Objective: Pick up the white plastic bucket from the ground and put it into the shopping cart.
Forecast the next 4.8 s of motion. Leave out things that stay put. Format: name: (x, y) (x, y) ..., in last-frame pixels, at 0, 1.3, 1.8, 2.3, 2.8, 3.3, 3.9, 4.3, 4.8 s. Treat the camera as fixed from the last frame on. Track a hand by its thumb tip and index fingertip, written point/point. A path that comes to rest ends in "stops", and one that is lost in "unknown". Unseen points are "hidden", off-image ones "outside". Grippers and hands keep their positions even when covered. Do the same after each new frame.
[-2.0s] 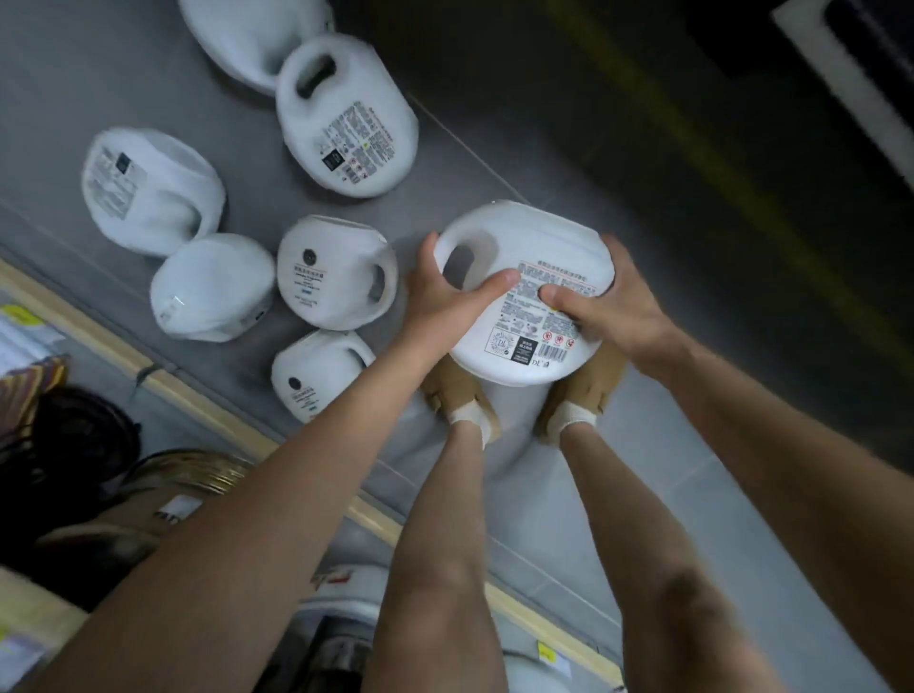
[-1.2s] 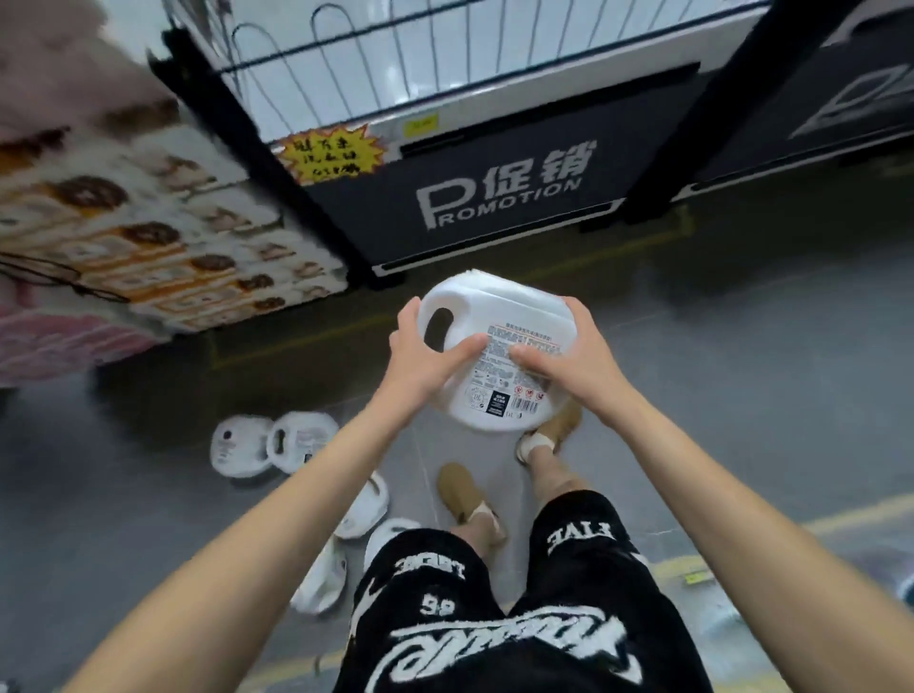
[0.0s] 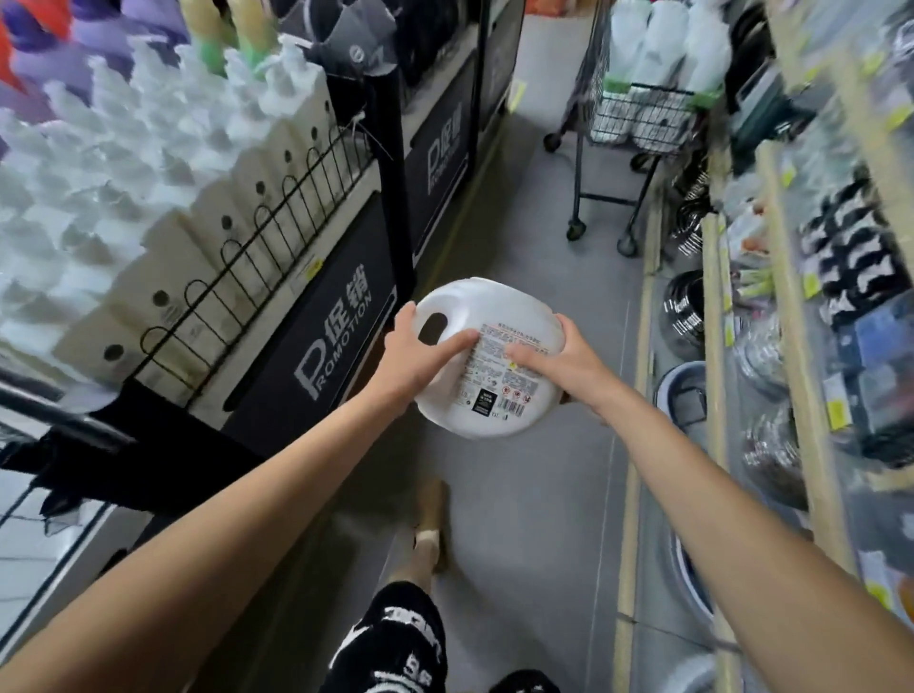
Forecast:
white plastic detergent bucket: (487, 357) (618, 43) outside outside outside outside outside outside outside
left hand: (477, 329)/(425, 303) (614, 27)/(578, 27) outside outside outside outside outside outside outside
right hand: (505, 348)/(533, 319) (626, 47)/(639, 49) outside/(642, 1) outside outside outside outside outside outside

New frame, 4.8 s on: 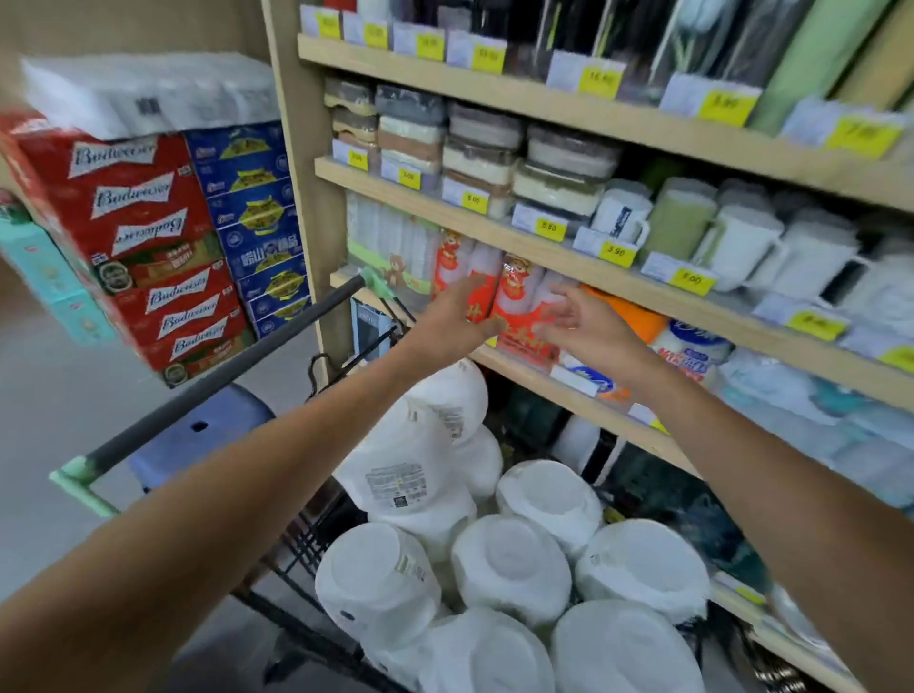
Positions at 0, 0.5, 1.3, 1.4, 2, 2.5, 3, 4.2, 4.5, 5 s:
left hand: (503, 317)/(486, 275) outside unknown
right hand: (529, 324)/(538, 287) outside unknown

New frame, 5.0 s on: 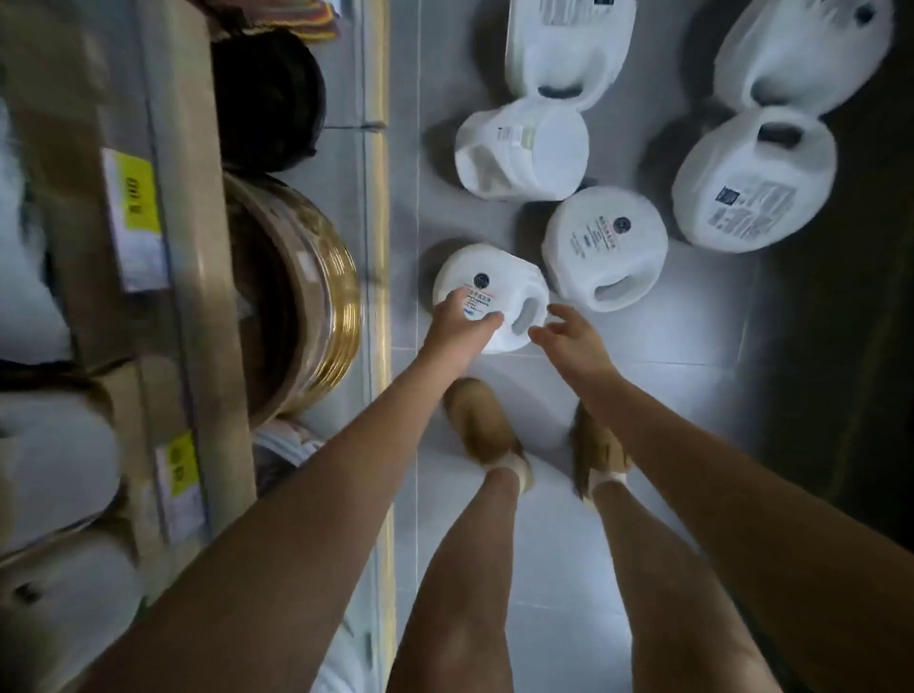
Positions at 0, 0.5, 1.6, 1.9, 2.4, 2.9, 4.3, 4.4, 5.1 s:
white plastic detergent bucket: (491, 297) (494, 300) (575, 443) outside outside outside outside outside outside
left hand: (497, 309)/(466, 285) (483, 280)/(439, 258) (557, 509)/(447, 424) outside unknown
right hand: (529, 330)/(543, 309) (492, 297)/(544, 289) (602, 459)/(656, 363) outside/(596, 673) outside outside outside outside outside

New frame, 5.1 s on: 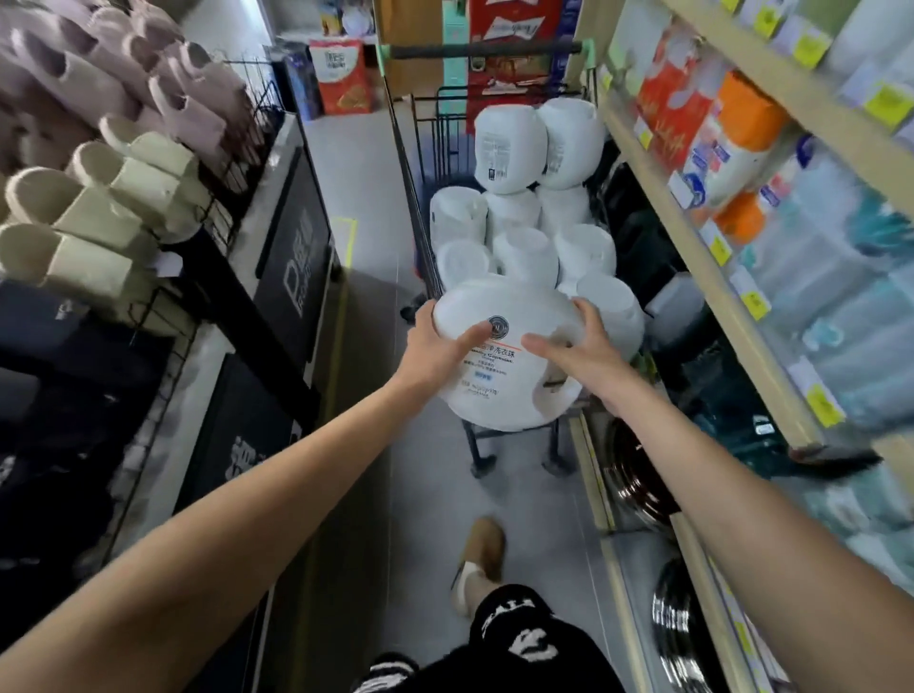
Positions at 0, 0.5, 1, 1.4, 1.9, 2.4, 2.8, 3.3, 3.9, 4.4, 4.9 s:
white plastic detergent bucket: (507, 353) (485, 172) (451, 119) (440, 110) (436, 104) (432, 92) (431, 94) hidden hidden hidden hidden
left hand: (493, 321)/(453, 303) (456, 147)/(442, 169) (441, 105)/(434, 129) (433, 109)/(437, 125) (438, 102)/(434, 117) (448, 94)/(441, 88) (535, 29)/(540, 20) outside unknown
right hand: (521, 336)/(564, 295) (496, 193)/(525, 162) (454, 167)/(498, 131) (438, 152)/(484, 121) (437, 152)/(476, 119) (463, 120)/(486, 114) (560, 21)/(575, 20) outside unknown

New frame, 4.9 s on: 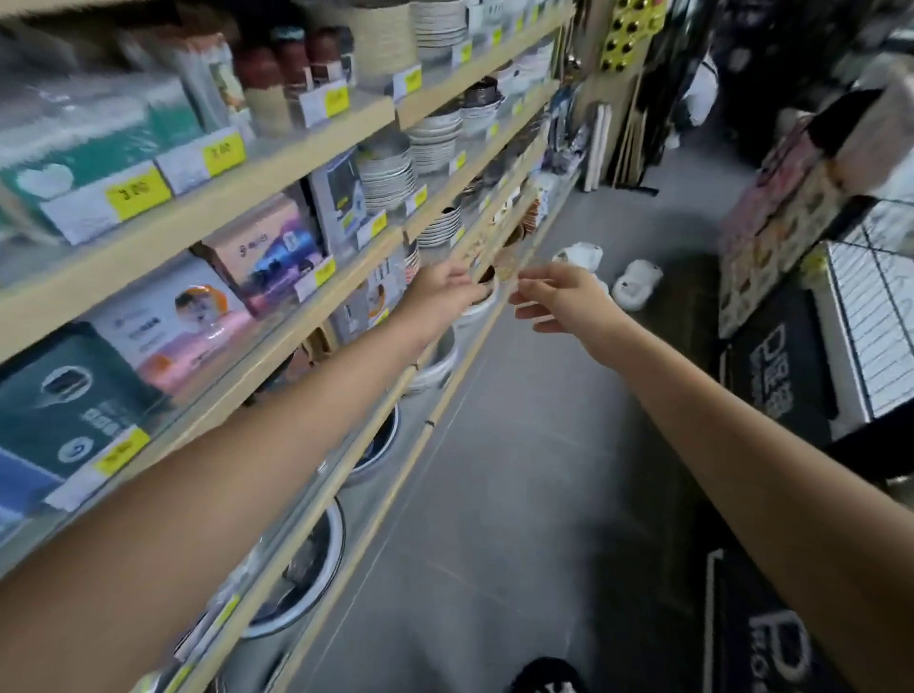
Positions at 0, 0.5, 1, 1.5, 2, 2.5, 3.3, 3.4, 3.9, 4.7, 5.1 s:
white plastic detergent bucket: hidden hidden (589, 295) (589, 295) (589, 295) (589, 295) (589, 295) (589, 295) (591, 295) (592, 305) (601, 280)
left hand: (487, 282)/(473, 262) (610, 207)/(596, 200) (630, 173)/(616, 170) (631, 145)/(621, 145) (643, 143)/(634, 144) (647, 165)/(638, 167) (611, 252)/(604, 253) (607, 265)/(601, 265) (593, 286)/(587, 279) (595, 292)/(584, 292) (603, 266)/(591, 267)
right hand: (521, 280)/(515, 280) (629, 206)/(622, 207) (654, 172)/(650, 173) (649, 150)/(645, 154) (657, 145)/(654, 151) (665, 165)/(661, 171) (615, 260)/(618, 268) (608, 272)/(613, 281) (599, 284)/(604, 299) (600, 297)/(606, 300) (609, 271)/(615, 274)

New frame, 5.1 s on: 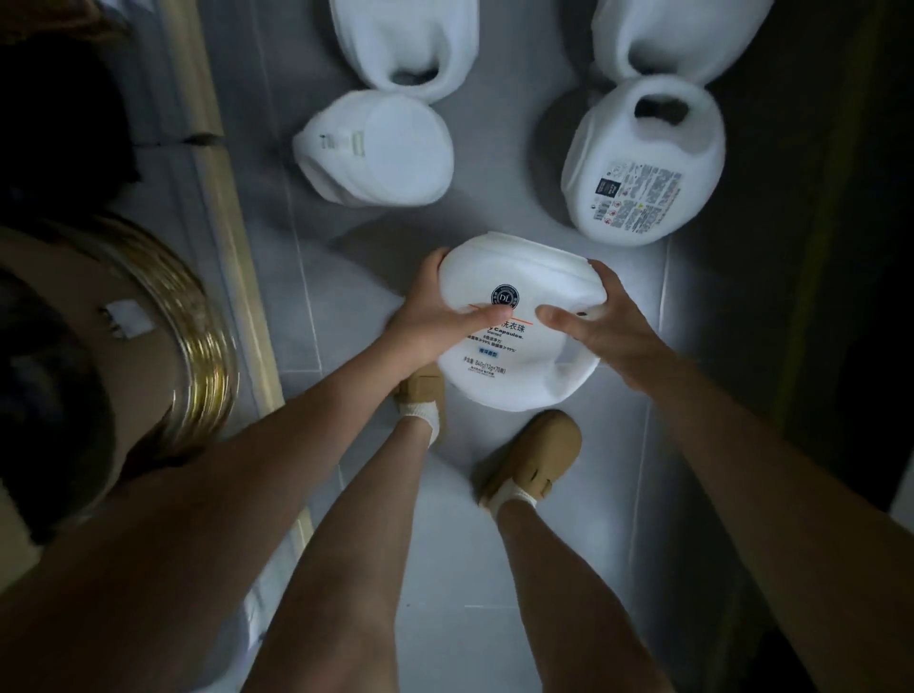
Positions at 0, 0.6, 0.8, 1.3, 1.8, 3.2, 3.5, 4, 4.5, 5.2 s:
white plastic detergent bucket: (520, 321) outside outside hidden outside outside outside outside outside outside

